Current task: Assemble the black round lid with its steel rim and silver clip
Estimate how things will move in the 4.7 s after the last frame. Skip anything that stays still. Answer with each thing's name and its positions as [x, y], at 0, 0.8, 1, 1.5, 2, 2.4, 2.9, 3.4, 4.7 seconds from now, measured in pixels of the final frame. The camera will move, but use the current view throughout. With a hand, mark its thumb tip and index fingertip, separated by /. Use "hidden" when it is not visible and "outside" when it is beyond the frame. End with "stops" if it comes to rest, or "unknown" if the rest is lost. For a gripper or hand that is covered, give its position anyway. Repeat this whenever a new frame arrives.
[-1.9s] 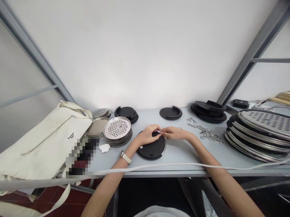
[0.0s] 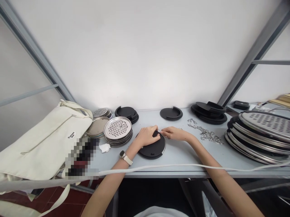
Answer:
black round lid with steel rim: [151, 145] [148, 150] [148, 150] [149, 153] stops
small silver clip: [159, 133] [162, 141] [163, 140] [165, 141] [160, 137] [160, 141] [166, 136] [160, 141] [162, 141]
left hand: [158, 135]/[158, 131] [146, 146]/[153, 145] [145, 153]/[155, 147] [151, 171]/[155, 154] [147, 176]/[154, 161] [145, 174]/[152, 159] [145, 172]/[155, 163] [146, 175]/[153, 166] [146, 173]/[152, 163]
right hand: [161, 133]/[167, 138] [163, 144]/[166, 150] [163, 142]/[167, 148] [165, 143]/[168, 148] [160, 136]/[165, 144] [161, 141]/[165, 147] [166, 136]/[168, 142] [161, 140]/[166, 148] [163, 140]/[167, 149]

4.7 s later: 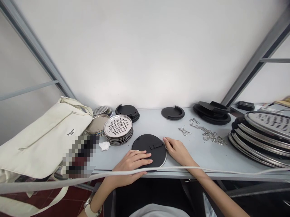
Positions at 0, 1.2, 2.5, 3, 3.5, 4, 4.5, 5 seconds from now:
right hand: [164, 139]/[168, 148] [164, 142]/[166, 151] [164, 143]/[168, 152] [164, 146]/[173, 154] [164, 142]/[168, 151] [165, 143]/[168, 152] [165, 144]/[170, 153] [165, 145]/[172, 153]

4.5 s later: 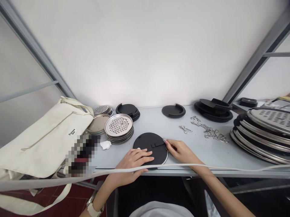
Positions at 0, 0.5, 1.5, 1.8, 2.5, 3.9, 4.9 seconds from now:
left hand: [146, 168]/[155, 160] [146, 168]/[154, 160] [146, 168]/[154, 160] [146, 168]/[154, 159] [145, 167]/[153, 157] [143, 165]/[149, 157] [150, 160]/[156, 146]

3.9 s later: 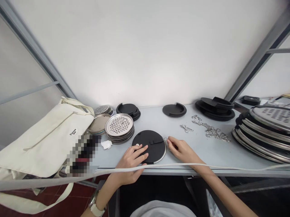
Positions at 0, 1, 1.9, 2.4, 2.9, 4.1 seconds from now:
left hand: [144, 165]/[150, 156] [150, 160]/[157, 146] [153, 167]/[156, 149] stops

